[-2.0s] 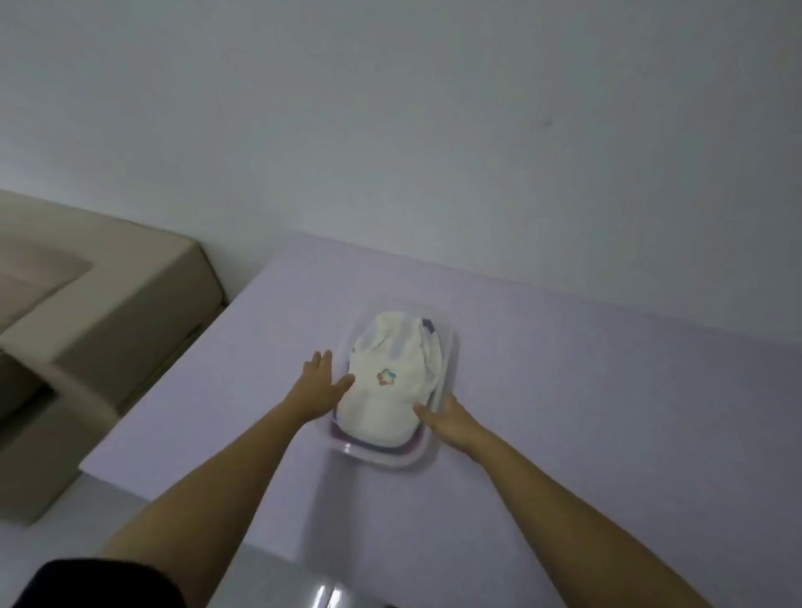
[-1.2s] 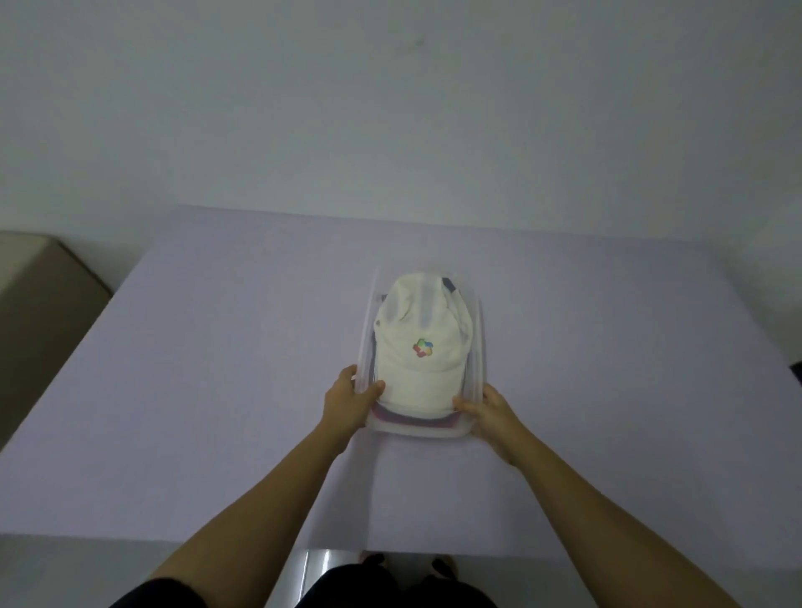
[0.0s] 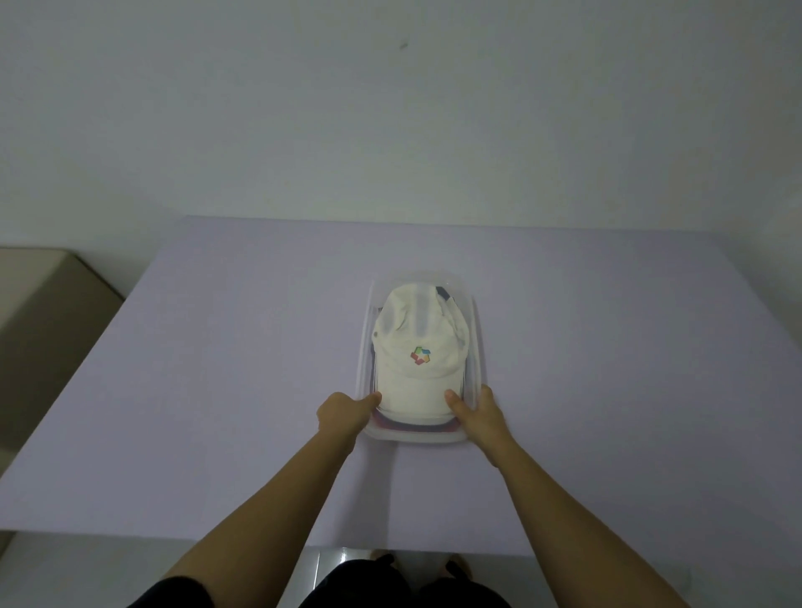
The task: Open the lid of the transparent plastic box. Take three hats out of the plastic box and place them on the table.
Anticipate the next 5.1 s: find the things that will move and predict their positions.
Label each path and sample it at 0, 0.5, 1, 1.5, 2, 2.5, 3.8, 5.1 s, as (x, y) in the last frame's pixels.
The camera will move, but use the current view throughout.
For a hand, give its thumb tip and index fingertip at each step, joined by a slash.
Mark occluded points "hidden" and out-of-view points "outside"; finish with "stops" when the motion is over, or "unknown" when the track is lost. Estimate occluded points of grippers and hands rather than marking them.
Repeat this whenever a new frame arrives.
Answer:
transparent plastic lid: (420, 357) (420, 357) (418, 349) (358, 321) (309, 362) (313, 369) (320, 356) (320, 356)
white cap with colorful logo: (420, 353) (420, 353) (420, 353) (420, 353) (420, 353) (416, 354) (522, 284) (508, 257)
left hand: (377, 391)/(358, 410) (377, 391)/(361, 415) (370, 386)/(355, 402) (283, 359)/(280, 340) (248, 400)/(246, 387) (275, 402)/(257, 392) (363, 362)/(353, 348) (364, 363)/(353, 348)
right hand: (445, 389)/(473, 383) (445, 389)/(472, 384) (483, 368)/(474, 380) (459, 406)/(479, 382) (466, 418)/(483, 379) (445, 411)/(442, 359) (544, 332)/(536, 289) (431, 425)/(403, 355)

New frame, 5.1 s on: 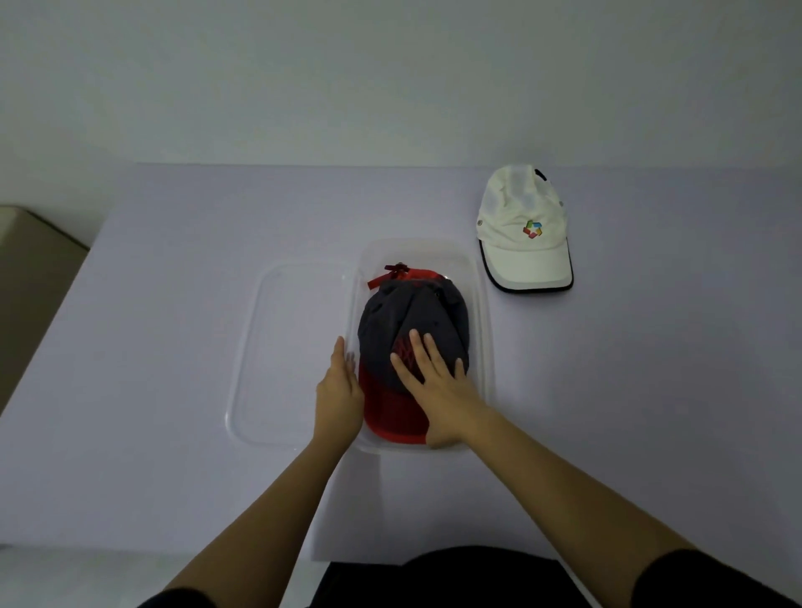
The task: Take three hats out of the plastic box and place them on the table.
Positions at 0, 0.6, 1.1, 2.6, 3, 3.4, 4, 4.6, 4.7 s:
navy cap with maroon brim: (411, 355) (427, 300) (571, 367) (551, 354) stops
red cap with black patch: (406, 370) (406, 370) (406, 370) (403, 325) (459, 291) (727, 323) (688, 363) (684, 350) (682, 349)
left hand: (349, 361)/(337, 338) (347, 358)/(336, 337) (349, 359)/(339, 338) (335, 338)/(330, 331) (382, 235)/(425, 254) (669, 270)/(681, 273) (670, 362)/(636, 337) (649, 406)/(654, 351) (623, 417)/(639, 361)
right hand: (429, 429)/(396, 348) (484, 372)/(454, 317) (608, 437)/(586, 384) (462, 404)/(443, 346) (482, 379)/(507, 326) (716, 420)/outside (753, 450)/(732, 399) (727, 443)/(733, 378) (701, 439)/(704, 385)

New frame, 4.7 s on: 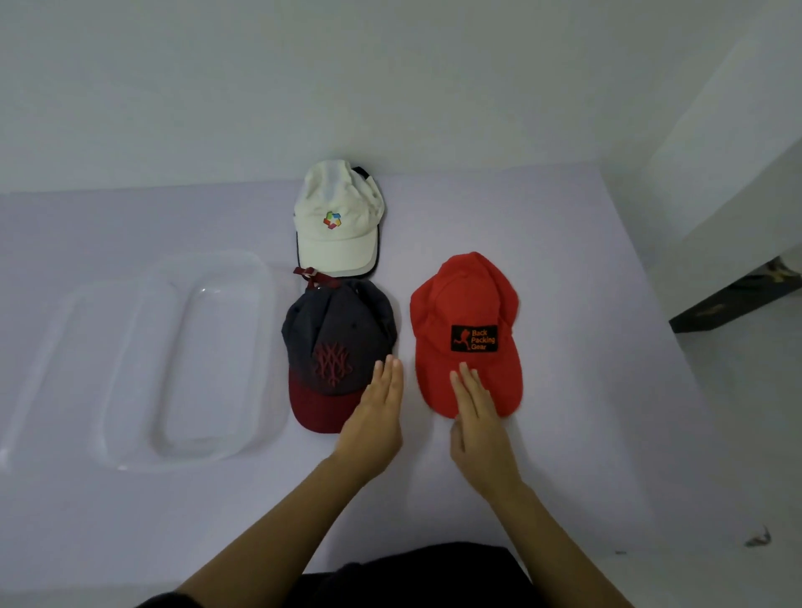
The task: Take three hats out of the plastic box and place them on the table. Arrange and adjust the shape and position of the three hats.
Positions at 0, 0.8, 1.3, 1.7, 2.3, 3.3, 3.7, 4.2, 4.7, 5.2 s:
navy cap with maroon brim: (336, 353) (329, 357) (328, 358) (320, 361) (323, 340) (308, 348) (317, 349) (274, 358) (313, 377) (328, 378)
left hand: (382, 409)/(389, 354) (322, 426)/(321, 382) (331, 417)/(333, 364) (334, 414)/(321, 364) (307, 388)/(277, 338) (312, 401)/(285, 340) (255, 324)/(253, 281) (243, 269)/(263, 280) (290, 300)/(313, 303) (315, 332)/(318, 322)
right hand: (460, 423)/(458, 371) (356, 434)/(367, 379) (380, 432)/(385, 380) (362, 392)/(362, 356) (361, 387)/(367, 330) (306, 398)/(323, 342) (347, 398)/(321, 355) (368, 402)/(361, 314) (320, 356)/(317, 324) (346, 348)/(348, 333)

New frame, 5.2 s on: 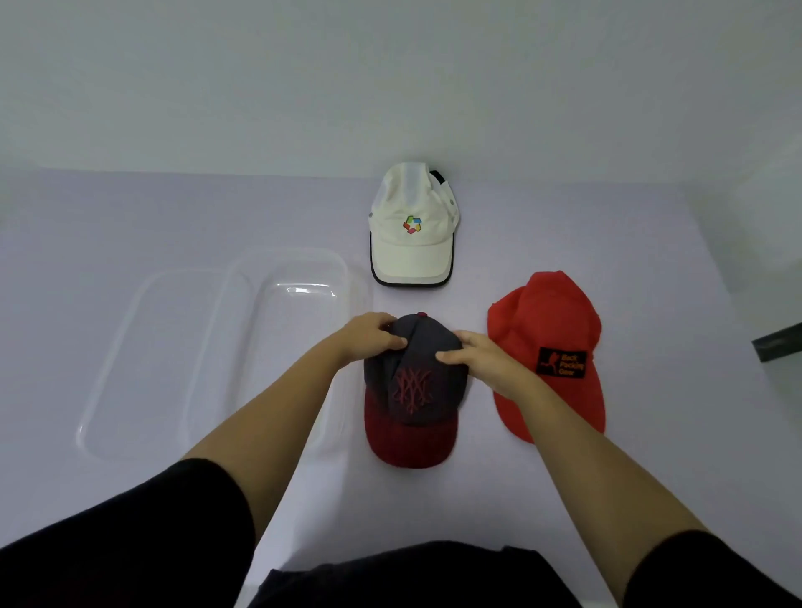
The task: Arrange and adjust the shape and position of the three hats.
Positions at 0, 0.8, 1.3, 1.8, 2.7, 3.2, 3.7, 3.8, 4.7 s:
red cap with black patch: (550, 359) (550, 359) (544, 361) (560, 368) (599, 342) (604, 345) (577, 337) (578, 333) (556, 341)
left hand: (405, 342)/(402, 330) (435, 332)/(440, 308) (532, 430)/(516, 374) (528, 427)/(523, 373) (586, 405)/(557, 336) (607, 403)/(576, 331) (591, 397)/(542, 331) (583, 403)/(533, 327) (551, 256)/(562, 274)
right hand: (435, 360)/(432, 345) (524, 364)/(516, 330) (566, 448)/(591, 406) (606, 431)/(614, 384) (634, 394)/(652, 351) (615, 396)/(647, 345) (592, 382)/(624, 332) (595, 382)/(625, 329) (623, 419)/(626, 346)

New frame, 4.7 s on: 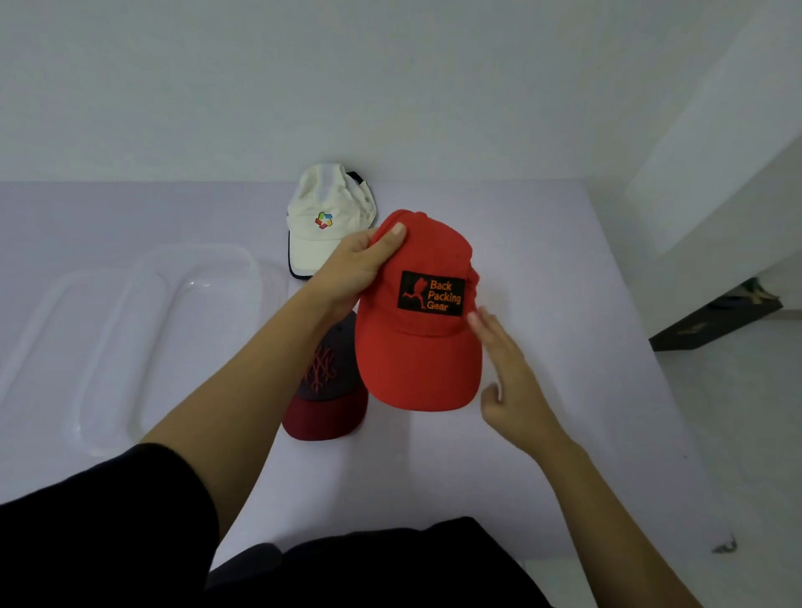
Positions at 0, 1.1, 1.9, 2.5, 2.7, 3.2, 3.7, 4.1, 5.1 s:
white cap with colorful logo: (328, 221) (328, 221) (328, 221) (328, 221) (328, 221) (334, 214) (383, 189) (370, 198) (369, 245)
red cap with black patch: (421, 310) (441, 391) (435, 372) (428, 373) stops
left hand: (403, 228)/(419, 246) (436, 333)/(425, 336) (394, 319)/(394, 321) (361, 246)/(354, 230) (347, 254)/(317, 244) (330, 242)/(314, 252) (369, 229)/(370, 221) (348, 289)/(320, 191) (348, 288)/(355, 277)
right hand: (488, 380)/(475, 307) (461, 356)/(461, 338) (478, 334)/(471, 338) (425, 290)/(424, 278) (389, 301)/(397, 286) (385, 317)/(398, 309) (397, 242)/(420, 175) (414, 235)/(404, 180) (373, 320)/(400, 243)

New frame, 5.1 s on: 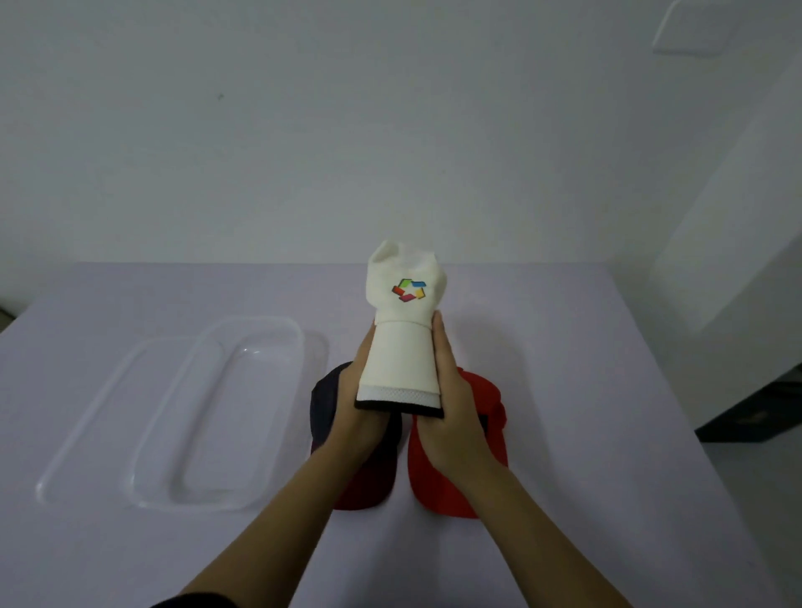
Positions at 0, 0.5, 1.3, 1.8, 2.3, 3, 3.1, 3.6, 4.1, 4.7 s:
white cap with colorful logo: (405, 322) (411, 323) (422, 326) (426, 321) (410, 348) (433, 371) (423, 374) (423, 391) (421, 392) (428, 391)

